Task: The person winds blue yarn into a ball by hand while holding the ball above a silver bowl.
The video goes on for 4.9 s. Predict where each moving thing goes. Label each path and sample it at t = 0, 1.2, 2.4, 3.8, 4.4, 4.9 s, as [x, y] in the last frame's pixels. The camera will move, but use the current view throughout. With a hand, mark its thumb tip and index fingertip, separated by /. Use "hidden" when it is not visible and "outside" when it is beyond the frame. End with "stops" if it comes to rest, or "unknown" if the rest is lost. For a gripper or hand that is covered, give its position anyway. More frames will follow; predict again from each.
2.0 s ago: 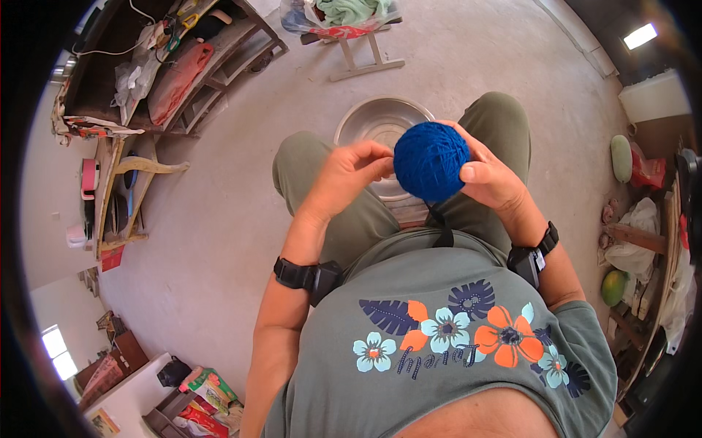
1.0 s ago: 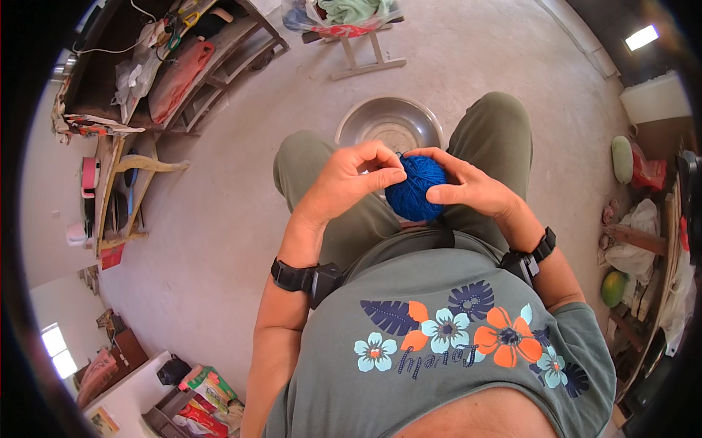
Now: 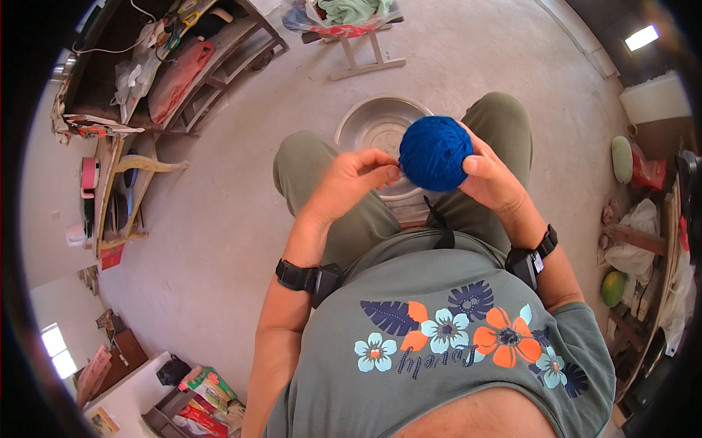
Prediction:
large blue yarn ball: [435, 153] [421, 193] [420, 174] [427, 156] [425, 154] [421, 200]
small blue yarn ball: hidden [406, 159] [372, 143] hidden [360, 156] [378, 123]
left hand: [394, 169]/[397, 168] [401, 185]/[400, 181] [404, 192]/[404, 188] [392, 167]/[397, 164] [404, 200]/[403, 200] [398, 181]/[399, 177]
right hand: [466, 162]/[428, 126] [424, 209]/[410, 168] [426, 183]/[418, 149] [453, 162]/[427, 129] [425, 166]/[433, 129] [425, 210]/[410, 172]

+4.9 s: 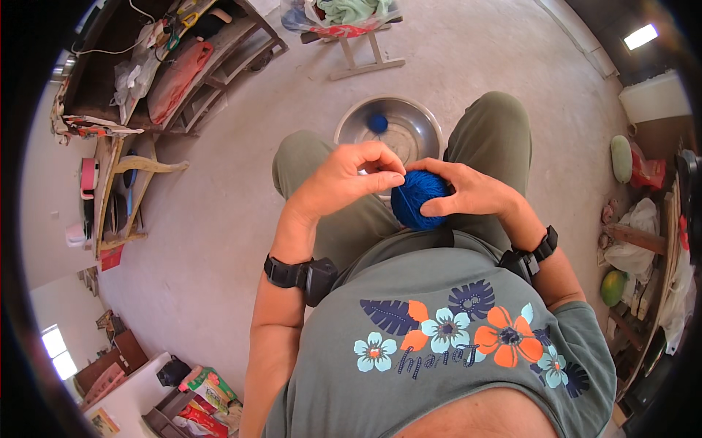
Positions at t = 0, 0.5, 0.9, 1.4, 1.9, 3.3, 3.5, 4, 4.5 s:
large blue yarn ball: [420, 200] [437, 153] [423, 141] [425, 142] [428, 148] [453, 115] [437, 130] [422, 189] [434, 161]
small blue yarn ball: [377, 124] [393, 130] [392, 135] stops
left hand: [398, 181]/[398, 178] [393, 167]/[398, 166] [402, 174]/[405, 174] [409, 188]/[409, 187] [401, 177]/[402, 179] [408, 192]/[407, 193] [416, 194]/[416, 194] [403, 174]/[402, 171] [397, 159]/[400, 160]
right hand: [425, 210]/[409, 173] [468, 163]/[431, 125] [451, 150]/[429, 114] [431, 153]/[432, 116] [432, 158]/[432, 124] [476, 114]/[449, 101] [442, 132]/[446, 111] [429, 192]/[410, 160] [465, 172]/[426, 131]

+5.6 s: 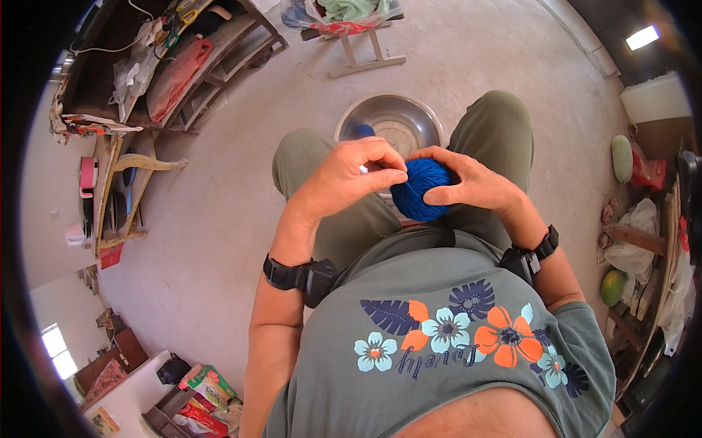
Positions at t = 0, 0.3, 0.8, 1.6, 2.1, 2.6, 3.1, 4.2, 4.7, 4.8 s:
large blue yarn ball: [422, 189] [429, 187] [432, 164] [423, 162] [436, 120] [426, 148] [424, 190] [425, 150] [425, 171] [427, 173]
left hand: [400, 179]/[399, 175] [394, 162]/[396, 160] [391, 147]/[399, 146] [386, 145]/[391, 149] [412, 178]/[415, 180] [417, 190]/[417, 188] [405, 159]/[406, 154] [400, 171]/[401, 168] [397, 168]/[396, 166] [393, 162]/[393, 161]
right hand: [428, 199]/[411, 164] [449, 183]/[412, 158] [466, 151]/[422, 131] [430, 170]/[417, 135] [455, 119]/[433, 104] [420, 160]/[432, 122] [434, 177]/[409, 165] [429, 158]/[431, 124] [434, 170]/[422, 147] [442, 167]/[421, 148]

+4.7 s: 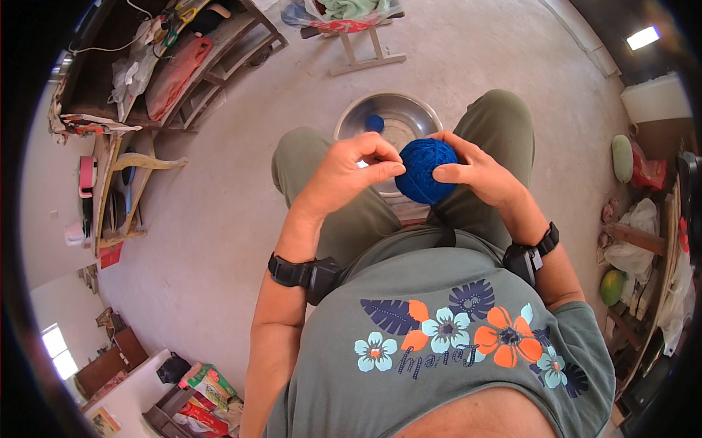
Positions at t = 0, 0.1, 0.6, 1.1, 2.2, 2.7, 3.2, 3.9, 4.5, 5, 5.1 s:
large blue yarn ball: [427, 171] [429, 173] [425, 150] [437, 168] [514, 118] [503, 140] [430, 193] [420, 203] [435, 131] [435, 178] [434, 156]
left hand: [398, 168]/[397, 166] [394, 161]/[394, 160] [386, 145]/[390, 144] [386, 144]/[389, 144] [324, 134]/[328, 136] [304, 141]/[308, 141] [387, 154]/[395, 119] [393, 164]/[393, 168] [414, 191]/[419, 193] [398, 165]/[401, 169] [400, 170]/[405, 174]
right hand: [436, 170]/[423, 147] [444, 167]/[422, 147] [450, 140]/[422, 126] [466, 151]/[421, 137] [552, 116]/[505, 90] [540, 139]/[495, 112] [450, 210]/[421, 150] [435, 222]/[406, 168] [440, 144]/[446, 113] [460, 171]/[421, 149] [461, 163]/[430, 128]

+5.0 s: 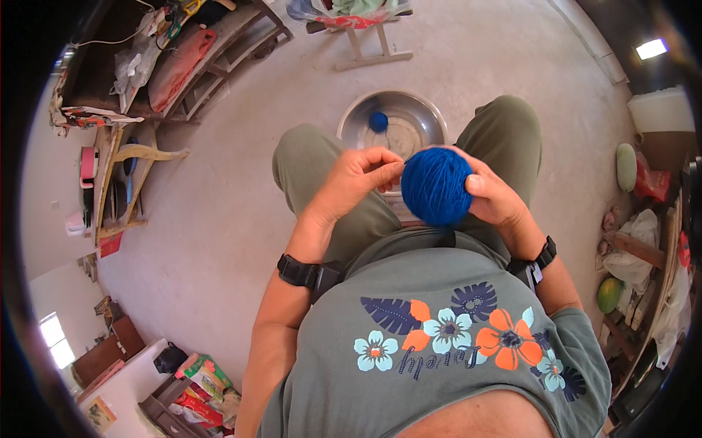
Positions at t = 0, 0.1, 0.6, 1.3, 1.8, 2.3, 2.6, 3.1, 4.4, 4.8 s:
large blue yarn ball: [438, 186] [438, 164] [430, 176] [432, 182] [426, 201] [436, 149] [433, 168] [469, 187] [434, 163] [455, 208]
small blue yarn ball: [378, 122] [378, 122] [378, 122] [378, 122] [378, 122] [378, 122] [378, 122] hidden hidden [397, 173]
left hand: [401, 170]/[404, 174] [403, 175]/[407, 179] [406, 225]/[406, 223] [419, 174]/[415, 172] [411, 194]/[403, 186] [399, 184]/[399, 187] [429, 222]/[424, 222] [412, 181]/[415, 183] [417, 216]/[422, 214] [409, 183]/[411, 183]
right hand: [464, 182]/[425, 155] [466, 174]/[435, 134] [428, 203]/[429, 142] [447, 169]/[433, 158] [426, 207]/[421, 170] [467, 163]/[433, 119] [426, 187]/[439, 138] [508, 195]/[455, 155] [431, 177]/[437, 129] [485, 194]/[436, 171]

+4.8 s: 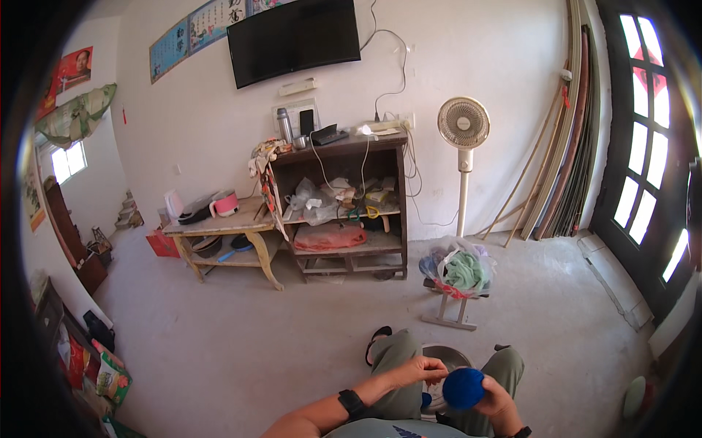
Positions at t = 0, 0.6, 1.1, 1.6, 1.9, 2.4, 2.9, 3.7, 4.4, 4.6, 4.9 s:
large blue yarn ball: [464, 389] [462, 383] [478, 369] [457, 388] [471, 377] [457, 366] [464, 362] [449, 373] [454, 371] [450, 377] [465, 357]
small blue yarn ball: [424, 401] [437, 401] [431, 402] [432, 400] [436, 400] [429, 383] [422, 366] hidden hidden [456, 364] [440, 358]
left hand: [445, 376]/[445, 379] [449, 393]/[448, 394] [447, 380]/[446, 385] [449, 384]/[446, 386] [446, 371]/[446, 377] [440, 381]/[439, 384] [440, 368]/[440, 372] [440, 357]/[440, 361] [441, 375]/[441, 376] [445, 361]/[443, 363] [439, 380]/[439, 385]
right hand: [481, 380]/[461, 372] [458, 385]/[471, 366] [495, 370]/[479, 357] [459, 386]/[464, 371] [491, 371]/[468, 366] [454, 372]/[468, 354] [476, 362]/[465, 355] [462, 368]/[450, 363] [452, 375]/[459, 360] [459, 376]/[451, 366] [468, 365]/[474, 347]

